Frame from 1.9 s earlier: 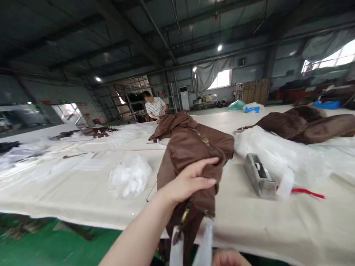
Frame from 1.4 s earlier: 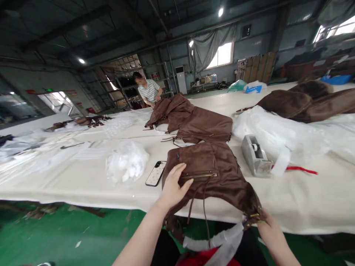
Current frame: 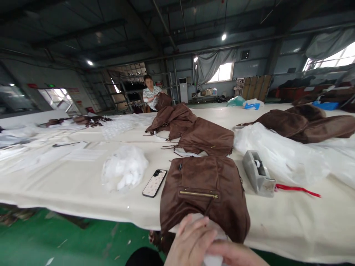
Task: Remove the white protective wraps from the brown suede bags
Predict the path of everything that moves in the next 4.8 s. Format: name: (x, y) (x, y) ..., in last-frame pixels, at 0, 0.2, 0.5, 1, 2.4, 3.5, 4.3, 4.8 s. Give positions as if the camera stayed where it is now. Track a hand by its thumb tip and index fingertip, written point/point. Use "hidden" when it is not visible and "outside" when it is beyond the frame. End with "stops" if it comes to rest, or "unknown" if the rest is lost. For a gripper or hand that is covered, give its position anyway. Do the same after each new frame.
long white wrap strip: (212, 244) (196, 239) (189, 244) (178, 257) (178, 262) (196, 241) (208, 229) (215, 205)
left hand: (204, 255)/(209, 229) (194, 245)/(195, 237) (190, 232)/(187, 242) (193, 236)/(183, 247) (192, 241)/(194, 251) (208, 210)/(209, 218) (214, 201)/(214, 206) (212, 206)/(213, 206)

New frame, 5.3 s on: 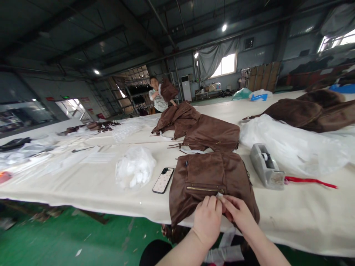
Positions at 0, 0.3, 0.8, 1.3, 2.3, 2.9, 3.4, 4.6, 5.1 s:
long white wrap strip: (220, 198) (217, 199) (215, 202) (214, 199) (208, 223) (208, 239) (208, 246) (211, 252) (210, 250)
left hand: (218, 208)/(220, 201) (213, 206)/(216, 200) (212, 203)/(215, 209) (210, 201)/(214, 207) (213, 206)/(216, 212) (217, 203)/(219, 216) (219, 207)/(222, 223) (216, 210)/(217, 219) (219, 208)/(218, 220)
right hand: (220, 198)/(222, 207) (219, 198)/(221, 209) (250, 186)/(248, 186) (276, 169)/(274, 171) (225, 202)/(229, 212) (220, 211)/(220, 215) (216, 209)/(223, 221) (219, 208)/(224, 221) (218, 209)/(221, 222)

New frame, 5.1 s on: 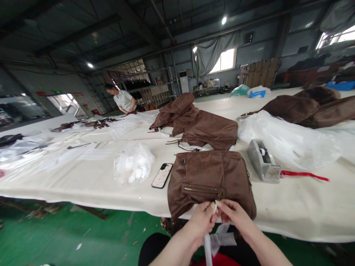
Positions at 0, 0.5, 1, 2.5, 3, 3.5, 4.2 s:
brown suede bag: (210, 183) (210, 183) (210, 180) (213, 157) hidden hidden (282, 102)
long white wrap strip: (208, 240) (225, 231) (224, 246) (238, 155) hidden hidden (315, 119)
left hand: (218, 201)/(217, 212) (198, 195)/(200, 213) (173, 175)/(175, 183) (178, 184)/(178, 185) unknown
right hand: (217, 202)/(219, 214) (223, 198)/(222, 208) (234, 197)/(232, 200) (243, 148)/(235, 151) unknown

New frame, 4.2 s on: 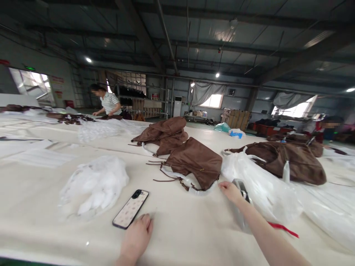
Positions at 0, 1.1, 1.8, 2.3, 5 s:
brown suede bag: (193, 163) (194, 182) (199, 204) (201, 212) (195, 215)
left hand: (149, 220)/(149, 226) (148, 222)/(147, 229) (159, 207)/(155, 200) (147, 240)/(145, 238) unknown
right hand: (219, 187)/(217, 187) (207, 227)/(202, 223) outside outside outside

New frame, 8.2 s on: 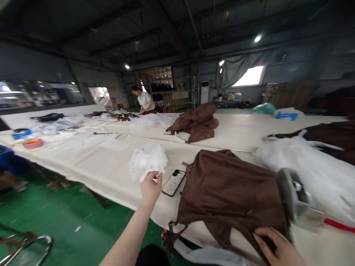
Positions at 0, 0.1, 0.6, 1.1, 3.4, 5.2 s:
small white wrap piece: (157, 176) (182, 178) (240, 221) (240, 216) (243, 215) (245, 215)
left hand: (161, 175)/(161, 176) (183, 178)/(182, 180) (239, 225)/(238, 225) (240, 219)/(245, 223) (247, 222)/(250, 221) (243, 219)/(246, 217)
right hand: (260, 230)/(259, 229) (261, 219)/(260, 220) (252, 216)/(252, 221) (251, 218)/(251, 227) (255, 216)/(248, 222) unknown

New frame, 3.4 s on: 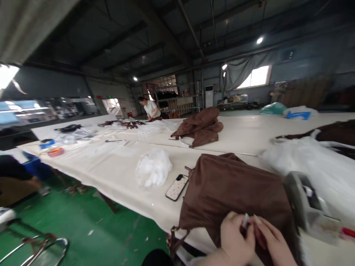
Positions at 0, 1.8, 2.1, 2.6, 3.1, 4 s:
left hand: (250, 228)/(253, 227) (247, 225)/(250, 223) (242, 221)/(245, 226) (242, 221)/(246, 225) (243, 220)/(248, 221) (241, 220)/(245, 215)

